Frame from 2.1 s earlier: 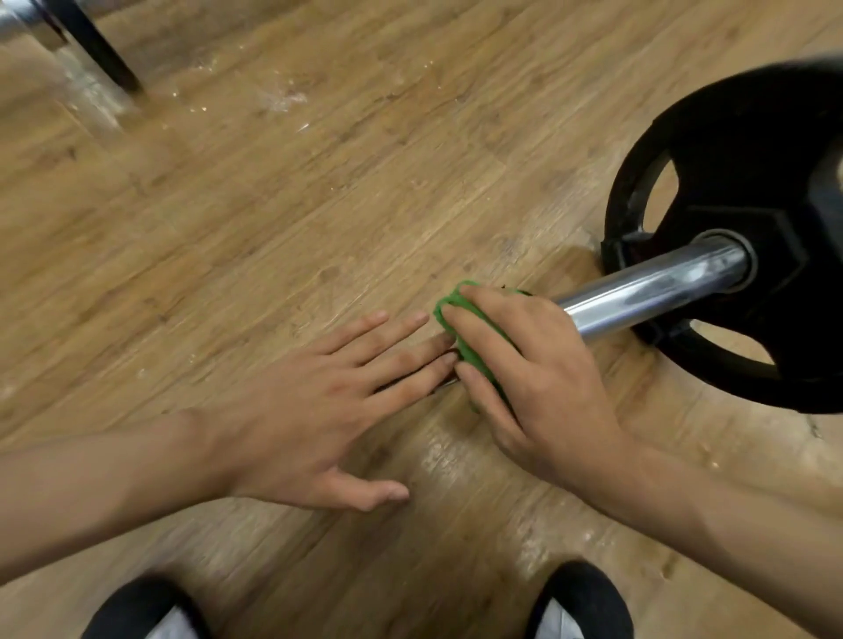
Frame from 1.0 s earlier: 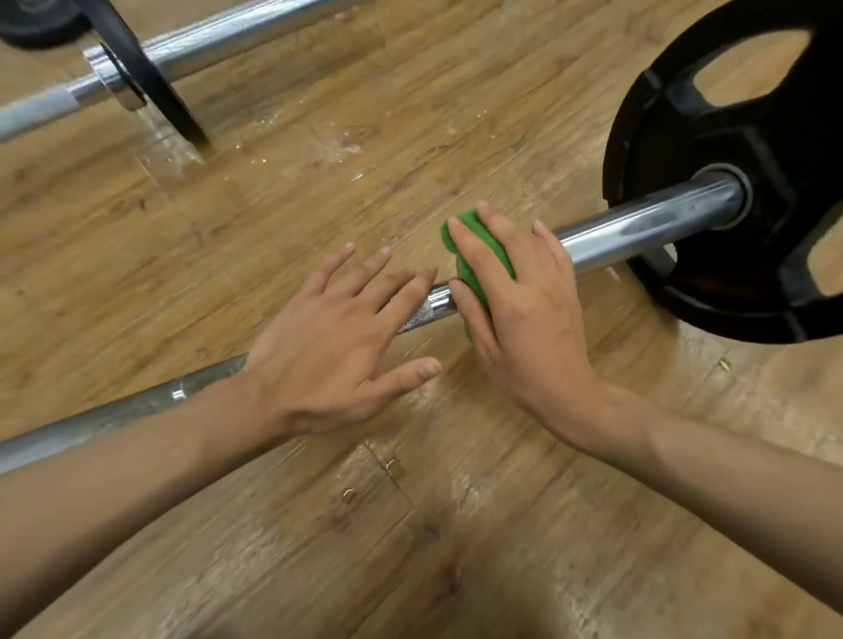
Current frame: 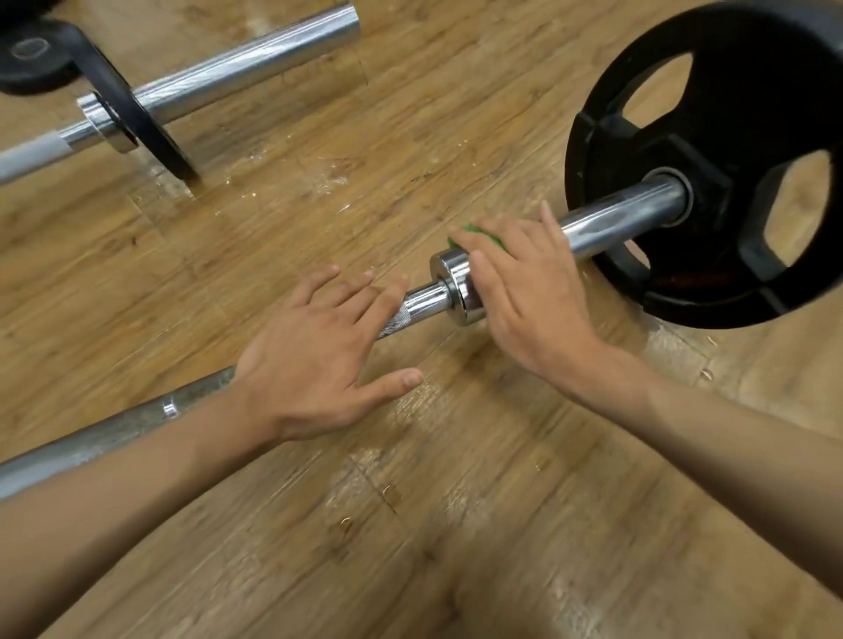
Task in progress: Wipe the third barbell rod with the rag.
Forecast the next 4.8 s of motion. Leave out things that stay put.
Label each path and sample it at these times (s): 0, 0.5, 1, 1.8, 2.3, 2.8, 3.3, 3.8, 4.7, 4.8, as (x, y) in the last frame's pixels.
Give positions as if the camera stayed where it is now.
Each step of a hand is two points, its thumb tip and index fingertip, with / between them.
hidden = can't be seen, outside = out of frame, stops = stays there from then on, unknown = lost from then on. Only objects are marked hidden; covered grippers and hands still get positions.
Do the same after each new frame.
green rag: (482, 237) (534, 276) (596, 295) (600, 332) (621, 298) (690, 259) (643, 237) (627, 176) (591, 136) (566, 152)
barbell with large black plate: (606, 224) (513, 310) (557, 332) (568, 370) (574, 353) (592, 336) (562, 298) (537, 247) (507, 204) (499, 210)
left hand: (423, 361)/(397, 282) (441, 409)/(409, 323) (514, 414)/(519, 300) (529, 450)/(534, 340) (522, 435)/(531, 333) (502, 418)/(519, 324) (493, 379)/(474, 276) (467, 327)/(466, 235) (448, 284)/(443, 194) (450, 290)/(445, 198)
right hand: (475, 251)/(461, 230) (518, 303)/(524, 253) (591, 311)/(596, 254) (589, 361)/(576, 298) (609, 319)/(607, 291) (667, 295)/(677, 253) (635, 264)/(631, 216) (621, 207)/(638, 160) (579, 153)/(595, 125) (526, 179)/(551, 147)

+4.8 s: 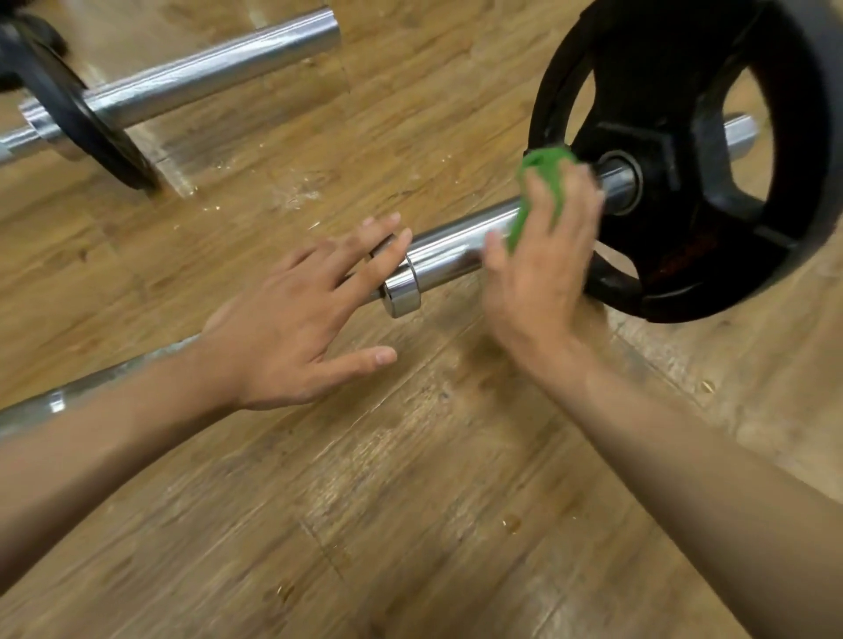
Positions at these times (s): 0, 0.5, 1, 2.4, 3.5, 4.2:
green rag: (540, 182) (453, 284) (500, 391) (605, 613) (631, 457) (570, 376)
barbell with large black plate: (461, 246) (569, 263) (636, 379) (836, 619) (588, 509) (533, 446)
left hand: (396, 341)/(399, 231) (428, 429)/(435, 298) (438, 532)/(464, 405) outside (462, 638)/(542, 547) (456, 548)/(488, 440)
right hand: (492, 212)/(527, 174) (424, 333)/(443, 265) (477, 468)/(479, 370) outside/(587, 578) (634, 515)/(605, 417) (551, 390)/(575, 361)

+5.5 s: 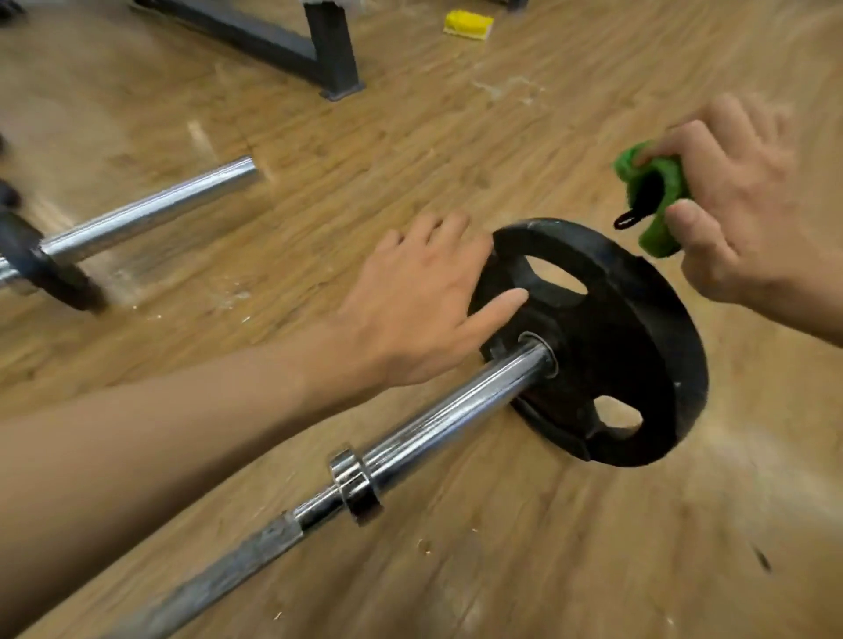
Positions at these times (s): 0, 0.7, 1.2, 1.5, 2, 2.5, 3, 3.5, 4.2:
green rag: (655, 195) (606, 287) (571, 288) (560, 277) (549, 268) (553, 282) (540, 268) (540, 265) (525, 280)
barbell with large black plate: (441, 424) (469, 423) (432, 409) (427, 395) (420, 387) (422, 379) (417, 373) (415, 376) (402, 364)
left hand: (522, 282)/(480, 243) (667, 267)/(619, 221) (636, 293)/(625, 231) (623, 287)/(613, 227) (609, 255)/(596, 210) (592, 244)/(584, 205) (581, 229)/(573, 197) (582, 236)/(577, 198) (576, 249)/(584, 214)
right hand: (669, 181)/(653, 153) (611, 286)/(589, 274) (558, 298)/(544, 277) (579, 300)/(548, 273) (555, 284)/(535, 273) (568, 261)/(542, 258) (548, 282)/(521, 269) (540, 293)/(521, 270) (532, 265)/(512, 254)

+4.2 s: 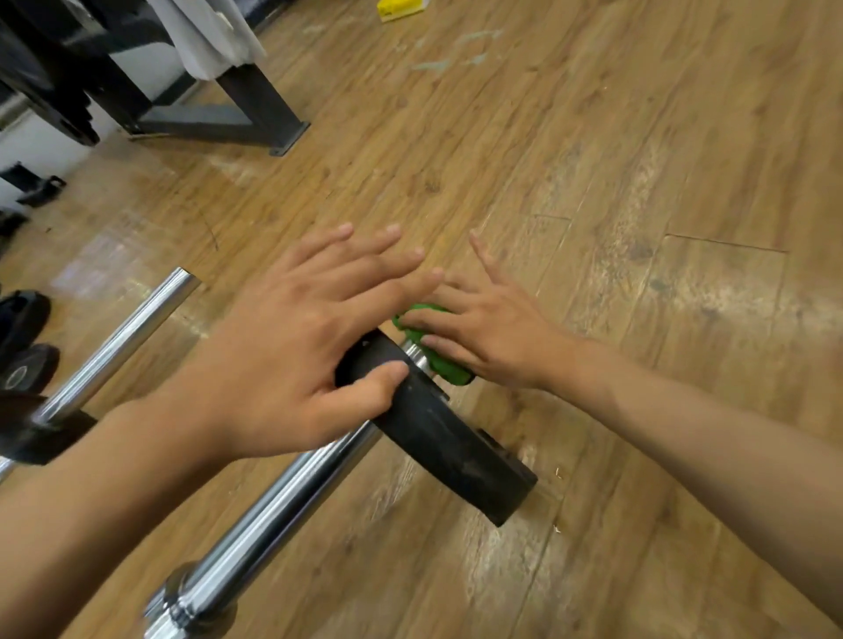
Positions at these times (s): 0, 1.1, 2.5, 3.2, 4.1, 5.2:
green rag: (435, 343) (346, 263) (438, 309) (496, 380) (560, 428) (401, 288)
barbell with large black plate: (274, 516) (241, 433) (237, 528) (319, 586) outside (230, 502)
left hand: (393, 351)/(422, 272) (300, 214)/(316, 216) (460, 370)/(480, 294) (492, 477)/(482, 328) outside/(580, 438) (388, 317)/(408, 263)
right hand: (429, 327)/(415, 310) (346, 269)/(346, 258) (427, 280)/(412, 254) (502, 396)/(479, 373) (543, 420)/(520, 379) (396, 307)/(372, 273)

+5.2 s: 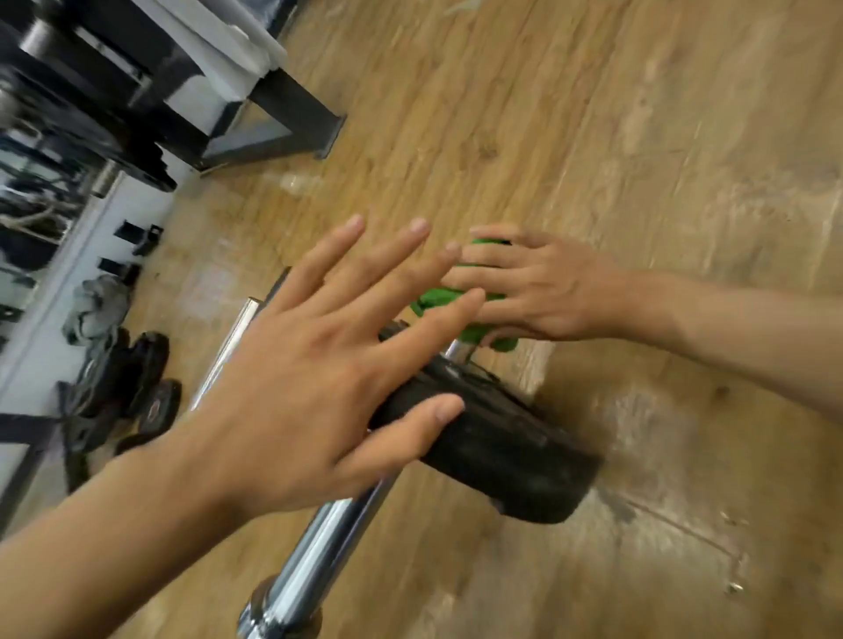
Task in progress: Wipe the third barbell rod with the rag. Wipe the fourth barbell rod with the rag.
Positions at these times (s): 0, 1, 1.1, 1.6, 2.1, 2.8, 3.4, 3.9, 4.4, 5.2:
green rag: (469, 298) (375, 263) (381, 257) (428, 281) (500, 258) (700, 516) hidden hidden hidden outside
barbell with large black plate: (329, 543) (309, 451) (309, 452) (312, 515) (386, 442) outside stops
left hand: (456, 375)/(471, 283) (292, 225)/(313, 205) (301, 226)/(319, 199) (410, 312)/(409, 237) (628, 529)/(593, 353) outside/(336, 369) unknown
right hand: (467, 322)/(430, 287) (390, 282)/(351, 262) (389, 268)/(354, 242) (413, 289)/(393, 267) (488, 276)/(499, 263) (511, 607)/(671, 377) unknown

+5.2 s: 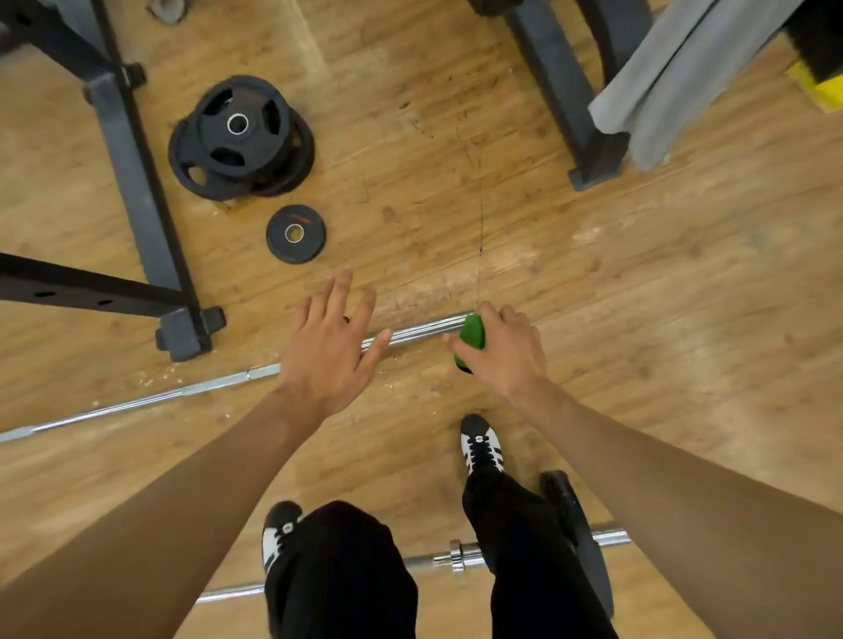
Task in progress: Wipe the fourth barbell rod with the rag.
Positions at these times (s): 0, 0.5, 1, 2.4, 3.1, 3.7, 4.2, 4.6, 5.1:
green rag: (472, 337) (467, 323) (462, 338) (454, 299) (451, 299) (430, 307) (418, 312) (393, 315) (394, 312)
left hand: (386, 328)/(365, 297) (356, 326)/(353, 294) (376, 353)/(372, 334) (388, 334)/(379, 314) (368, 330)/(355, 311) (370, 331)/(354, 318) (370, 334)/(356, 321) (368, 331)/(357, 322) (366, 335)/(363, 325)
right hand: (447, 333)/(475, 327) (452, 309)/(474, 318) (454, 326)/(469, 337) (451, 298)/(458, 289) (445, 301)/(457, 282) (425, 312)/(427, 298) (415, 315)/(417, 304) (388, 319)/(391, 310) (390, 315)/(394, 310)

